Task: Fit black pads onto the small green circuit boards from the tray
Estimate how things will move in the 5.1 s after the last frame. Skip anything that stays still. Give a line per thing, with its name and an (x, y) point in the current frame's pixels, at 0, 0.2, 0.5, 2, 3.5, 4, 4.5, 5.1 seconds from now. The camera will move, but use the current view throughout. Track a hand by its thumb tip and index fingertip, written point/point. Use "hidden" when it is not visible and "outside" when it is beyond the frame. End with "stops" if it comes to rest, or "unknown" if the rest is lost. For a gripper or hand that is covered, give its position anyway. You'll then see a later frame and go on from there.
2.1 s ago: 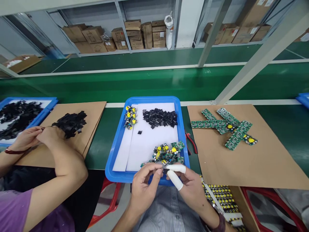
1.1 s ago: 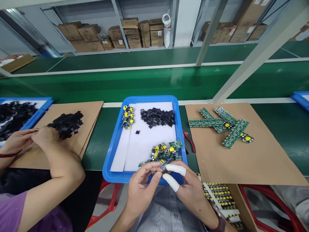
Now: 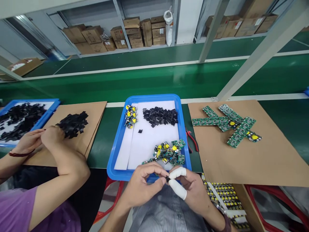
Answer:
left hand: (166, 179)/(170, 178) (166, 177)/(172, 178) (162, 179)/(166, 171) (166, 179)/(168, 177) (160, 179)/(161, 170) (165, 179)/(165, 172) (162, 179)/(164, 175) (165, 183)/(162, 180)
right hand: (171, 183)/(170, 180) (170, 182)/(170, 180) (167, 185)/(170, 181) (173, 176)/(168, 174) (170, 178)/(167, 177) (172, 177)/(169, 177) (170, 178)/(166, 175) (169, 183)/(167, 182)

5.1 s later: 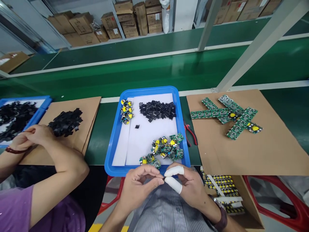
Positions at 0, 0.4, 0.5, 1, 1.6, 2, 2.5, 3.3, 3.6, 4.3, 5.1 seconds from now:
black square pad: (164, 178) (164, 179) (167, 176) (167, 171) (167, 166) (167, 164) (167, 162) (167, 166) (166, 165) (166, 164) (165, 162)
small green circuit board with yellow part: (144, 161) (144, 161) (144, 161) (141, 161) (153, 162) (156, 162) (162, 164) (165, 167) (165, 167) (164, 166) (163, 163)
left hand: (163, 179)/(160, 176) (147, 173)/(146, 163) (143, 166)/(142, 155) (143, 164)/(144, 154) (155, 167)/(153, 150) (154, 167)/(156, 156) (163, 171)/(162, 158) (166, 173)/(166, 163) (166, 173)/(166, 163) (166, 172)/(165, 162) (164, 170)/(162, 158)
right hand: (166, 179)/(165, 178) (169, 183)/(162, 176) (170, 179)/(166, 171) (171, 172)/(168, 168) (169, 170)/(168, 163) (170, 168)/(169, 160) (169, 166)/(166, 162) (172, 168)/(165, 167) (171, 166)/(165, 165) (171, 165)/(167, 164) (172, 171)/(166, 162)

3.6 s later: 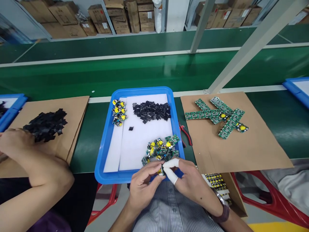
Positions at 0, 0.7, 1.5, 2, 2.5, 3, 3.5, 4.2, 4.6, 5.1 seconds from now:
small green circuit board with yellow part: (161, 171) (161, 169) (159, 166) (159, 167) (160, 167) (159, 167) (115, 125) (117, 122) stops
black square pad: (131, 128) (131, 128) (131, 128) (131, 128) (131, 128) (131, 128) (131, 128) (129, 131) (159, 163) (165, 166)
left hand: (163, 177)/(163, 167) (163, 176)/(162, 165) (161, 173)/(158, 161) (161, 173)/(158, 162) (160, 172)/(159, 162) (161, 172)/(160, 162) (117, 131)/(120, 123) (129, 133)/(134, 127) (156, 166)/(160, 154) (146, 167)/(147, 153)
right hand: (168, 170)/(161, 169) (167, 168)/(163, 167) (168, 174)/(163, 166) (170, 175)/(162, 168) (169, 175)/(162, 168) (167, 176)/(158, 170) (175, 174)/(169, 169) (180, 168)/(174, 163) (166, 170)/(160, 162) (169, 169)/(166, 165)

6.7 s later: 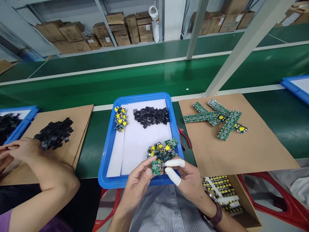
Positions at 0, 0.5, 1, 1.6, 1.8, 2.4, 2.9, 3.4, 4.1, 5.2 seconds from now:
black square pad: (164, 166) (165, 165) (164, 168) (164, 171) (164, 171) (163, 169) (159, 170) (158, 172) (163, 173) (161, 176)
small green circuit board with yellow part: (157, 168) (159, 169) (162, 171) (162, 173) (163, 174) (162, 171) (159, 171) (158, 173) (166, 175) (165, 178)
left hand: (150, 168)/(155, 158) (159, 176)/(159, 157) (161, 176)/(162, 163) (163, 179)/(164, 165) (164, 180)/(166, 165) (162, 176)/(160, 164) (160, 176)/(158, 164) (160, 178)/(157, 166) (165, 181)/(162, 169) (165, 184)/(163, 171)
right hand: (168, 170)/(165, 165) (169, 170)/(166, 166) (169, 173)/(164, 170) (169, 174)/(164, 176) (169, 174)/(164, 175) (167, 178)/(164, 167) (166, 180)/(158, 170) (166, 182)/(157, 172) (166, 173)/(164, 171) (164, 177)/(168, 179)

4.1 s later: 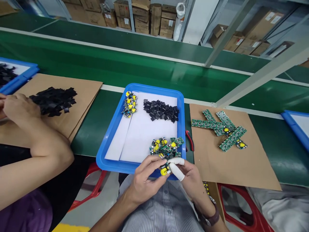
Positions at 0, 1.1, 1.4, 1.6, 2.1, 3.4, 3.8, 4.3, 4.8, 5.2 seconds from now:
small green circuit board with yellow part: (165, 169) (163, 171) (163, 168) (162, 168) (161, 167) (162, 170) (162, 167) (163, 164) (162, 165) (160, 164)
left hand: (165, 173)/(168, 162) (166, 177)/(168, 164) (164, 172)/(167, 161) (162, 172)/(164, 160) (162, 173)/(162, 161) (163, 176)/(165, 166) (164, 173)/(166, 162) (162, 169)/(165, 157) stops
right hand: (169, 166)/(167, 164) (168, 170)/(169, 173) (167, 167)/(167, 170) (169, 167)/(167, 168) (168, 166)/(168, 169) (169, 170)/(165, 170) (168, 168)/(164, 164) (168, 173)/(166, 161) (167, 171)/(163, 162) (167, 172)/(163, 163)

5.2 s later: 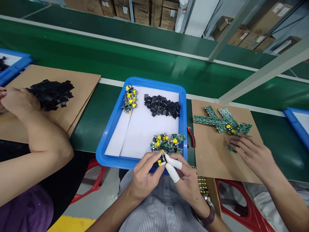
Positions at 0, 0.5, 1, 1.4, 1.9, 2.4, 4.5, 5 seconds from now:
small green circuit board with yellow part: (162, 160) (160, 160) (159, 161) (160, 162) (120, 118) (122, 119) stops
small green circuit board with yellow part: hidden hidden hidden hidden (152, 162) (152, 162) hidden (161, 152)
left hand: (163, 164)/(166, 153) (161, 163)/(165, 153) (161, 165)/(162, 154) (163, 167)/(166, 156) (122, 120)/(123, 110) (149, 123)/(148, 120) unknown
right hand: (169, 168)/(165, 159) (167, 169)/(164, 160) (168, 171)/(166, 163) (170, 171)/(168, 162) (181, 166)/(178, 157) (187, 152)/(183, 145) unknown

